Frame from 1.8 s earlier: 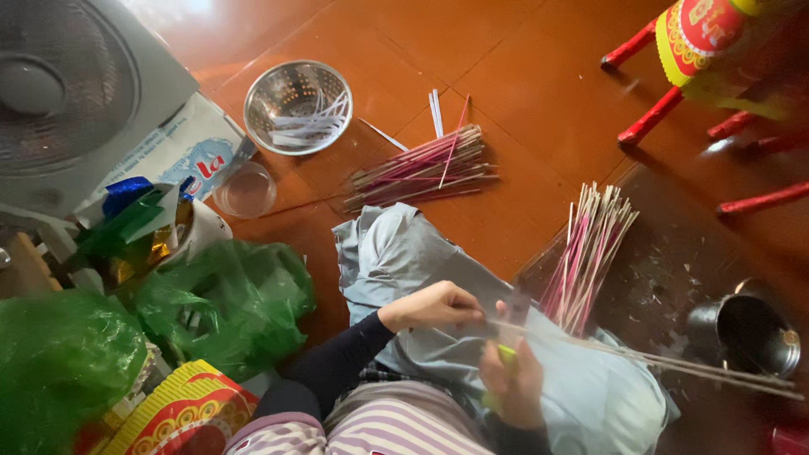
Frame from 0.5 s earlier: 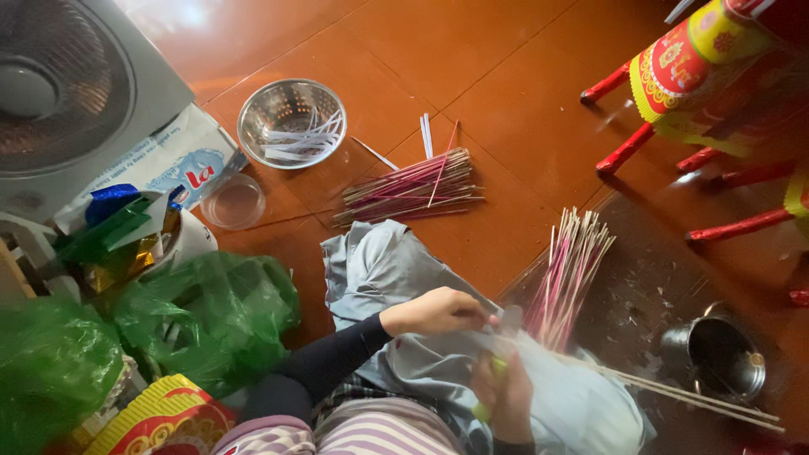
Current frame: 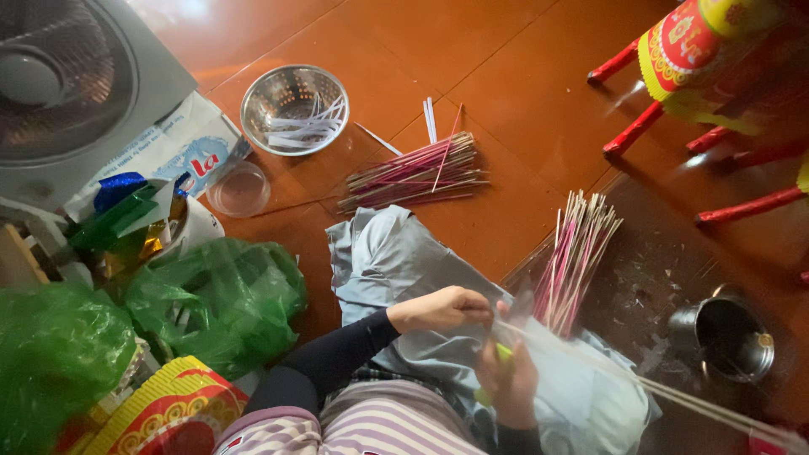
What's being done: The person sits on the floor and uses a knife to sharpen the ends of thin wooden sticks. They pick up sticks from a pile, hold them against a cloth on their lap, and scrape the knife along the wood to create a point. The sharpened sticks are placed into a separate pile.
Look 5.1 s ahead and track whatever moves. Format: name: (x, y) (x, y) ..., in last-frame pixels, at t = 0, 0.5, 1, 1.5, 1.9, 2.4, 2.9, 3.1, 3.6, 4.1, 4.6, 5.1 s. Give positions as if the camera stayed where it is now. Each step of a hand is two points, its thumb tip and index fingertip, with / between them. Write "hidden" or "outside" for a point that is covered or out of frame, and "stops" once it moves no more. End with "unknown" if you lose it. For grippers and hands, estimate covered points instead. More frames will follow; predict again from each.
knife with yellow-green handle: (504, 346) (500, 347) (493, 346) (497, 352) (494, 337) (510, 337) hidden hidden hidden hidden (510, 314) (510, 315)
pale wooden stick: (645, 382) (643, 390) (646, 391) (636, 384) (641, 373) (576, 277) (561, 246) hidden hidden hidden hidden hidden
pink wooden stick: (447, 148) (447, 148) (447, 148) (447, 148) (447, 148) (447, 148) (447, 148) (447, 148) (452, 139) (447, 142) (448, 147) (487, 207)
left hand: (486, 319)/(487, 324) (492, 326)/(497, 326) (488, 321)/(487, 326) (484, 319)/(487, 326) (489, 317)/(486, 321) (475, 309)/(477, 320) (455, 384)/(452, 386) (464, 353)/(461, 354) (455, 202)/(455, 199) (448, 200)/(443, 199) (437, 188)/(435, 192) (470, 224)/(473, 233)
right hand: (522, 338)/(502, 309) (517, 343)/(492, 359) (508, 339)/(497, 312) (515, 343)/(497, 315) (506, 338)/(489, 325) (506, 326)/(502, 310) (540, 320)/(540, 327) (576, 312)/(589, 307) (511, 326)/(517, 312) (501, 313)/(502, 299) (503, 317)/(509, 302) (504, 315)/(510, 302)

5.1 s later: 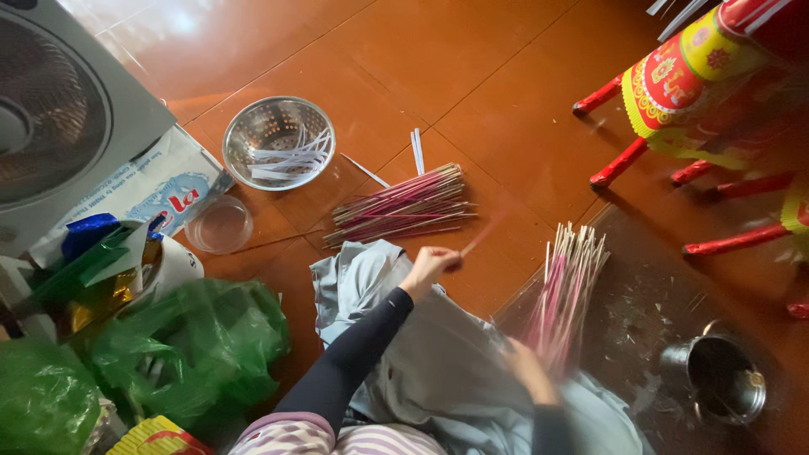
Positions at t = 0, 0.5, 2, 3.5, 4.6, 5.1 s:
knife with yellow-green handle: (502, 344) hidden (519, 335) (512, 339) (500, 343) (532, 336)
pink wooden stick: (475, 243) (466, 281) (509, 291) (496, 296) (463, 297) (477, 283)
left hand: (459, 252)/(463, 261) (466, 279)/(466, 285) (462, 449)/(462, 448) (464, 314)/(470, 317) (453, 256)/(456, 249) (478, 264)/(485, 258)
right hand: (495, 345)/(501, 330) (503, 341)/(509, 327) (506, 337)/(505, 344) (499, 338)/(499, 342) (488, 356)/(484, 346) (521, 336)/(521, 322)

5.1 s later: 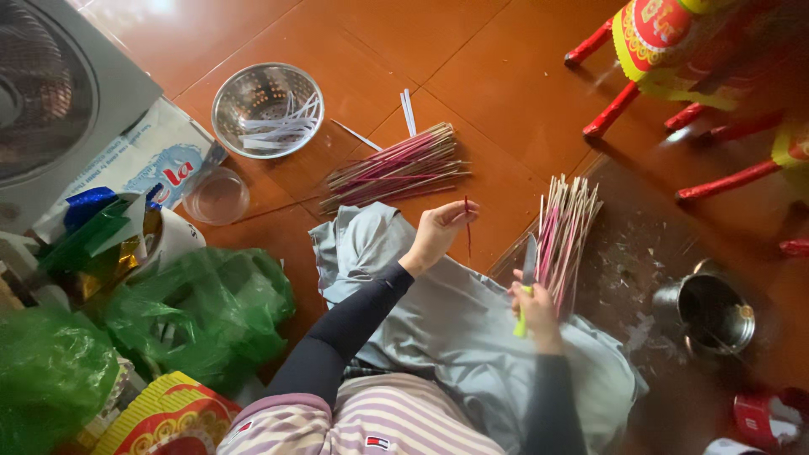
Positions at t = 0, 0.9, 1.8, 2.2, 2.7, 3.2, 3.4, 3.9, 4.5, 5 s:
knife with yellow-green handle: (526, 286) (519, 289) (518, 289) (517, 271) (489, 250) stops
left hand: (469, 213)/(476, 207) (466, 224)/(472, 218) (472, 225)/(476, 214) (468, 222)/(474, 212) (472, 228)/(476, 219) (474, 229)/(477, 220) (474, 230)/(479, 220) (477, 233)/(477, 225) stops
right hand: (515, 286)/(515, 274) (508, 290)/(507, 280) (511, 290)/(507, 290) (513, 275)/(506, 260) (492, 252)/(485, 224) stops

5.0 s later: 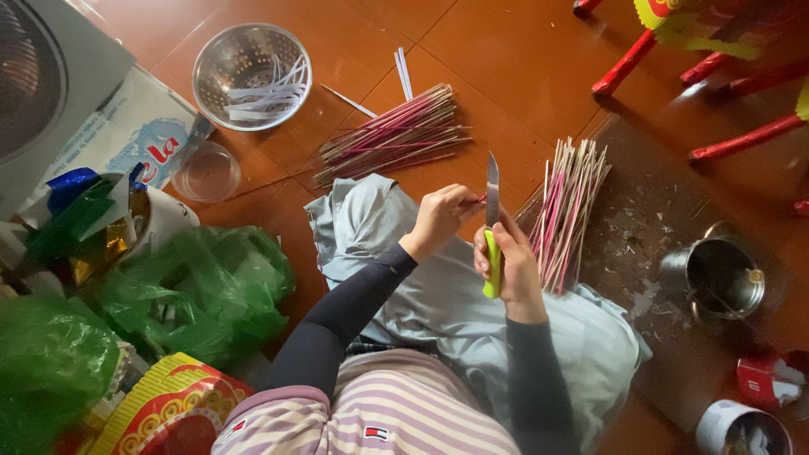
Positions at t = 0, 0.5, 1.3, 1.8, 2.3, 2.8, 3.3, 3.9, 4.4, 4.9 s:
knife with yellow-green handle: (492, 226) (493, 225) (492, 242) (493, 246) (495, 246) (525, 287) (491, 338) (480, 356) stops
pink wooden stick: (477, 202) (479, 201) hidden hidden hidden (457, 208) (388, 279) (379, 327) stops
left hand: (482, 204)/(474, 200) (481, 206)/(488, 190) (479, 221)/(486, 211) (475, 233)/(488, 218) (481, 237)/(491, 216) (491, 253)/(502, 250) (451, 317)/(452, 314) (443, 346)/(444, 347) (450, 349)/(449, 349) (452, 354)/(448, 352)
right hand: (499, 225)/(488, 199) (495, 229)/(491, 198) (498, 241)/(489, 217) (497, 244)/(489, 228) (500, 240)/(495, 225) (530, 300)/(520, 277) (500, 344)/(479, 316) (492, 359)/(462, 336) (496, 340)/(471, 315) (491, 339)/(469, 315)

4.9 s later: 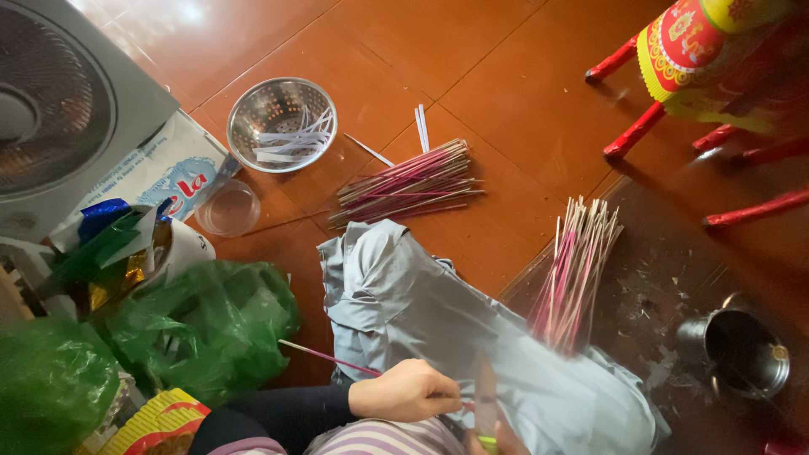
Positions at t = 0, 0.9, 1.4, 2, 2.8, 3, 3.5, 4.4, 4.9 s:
knife with yellow-green handle: (485, 417) (485, 404) (486, 388) (486, 379) (513, 378) (508, 379) (504, 384) (496, 384) (489, 386)
pink wooden stick: (377, 373) (400, 373) (422, 367) (453, 360) (485, 355) (490, 356) (509, 369) (554, 376) (593, 400)
left hand: (455, 409)/(452, 407) (477, 402)/(480, 399) (471, 379)/(469, 378) (476, 368)/(473, 367) (476, 360)/(479, 363) (479, 359)/(478, 362) (476, 363)/(475, 359) (472, 362)/(476, 359) (479, 368)/(479, 368)
right hand: (498, 395)/(476, 366) (490, 373)/(469, 348) (500, 374)/(479, 347) (501, 374)/(477, 344) (531, 376)/(505, 344) (521, 372)/(498, 343) (525, 381)/(498, 347) (509, 378)/(490, 347) (501, 379)/(480, 350)

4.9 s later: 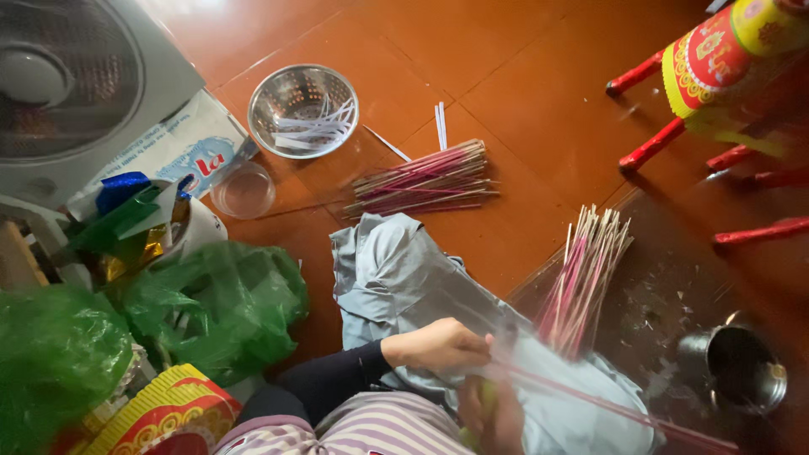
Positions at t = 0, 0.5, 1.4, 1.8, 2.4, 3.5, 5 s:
knife with yellow-green handle: (490, 382) (490, 375) (464, 381) (432, 389) (506, 349) (565, 342) (551, 328)
pink wooden stick: (594, 399) (612, 401) (586, 337) (597, 298) (500, 251) hidden hidden
left hand: (484, 362)/(482, 362) (485, 359)/(479, 360) (496, 350)/(504, 330) (501, 340)/(509, 329) (476, 294)/(472, 284) (458, 207)/(458, 203) (442, 201)/(442, 202)
right hand: (502, 375)/(483, 346) (504, 365)/(468, 379) (478, 353)/(456, 377) (456, 357)/(435, 362) (494, 349)/(493, 352) (556, 331)/(564, 322) (536, 319)/(547, 315)

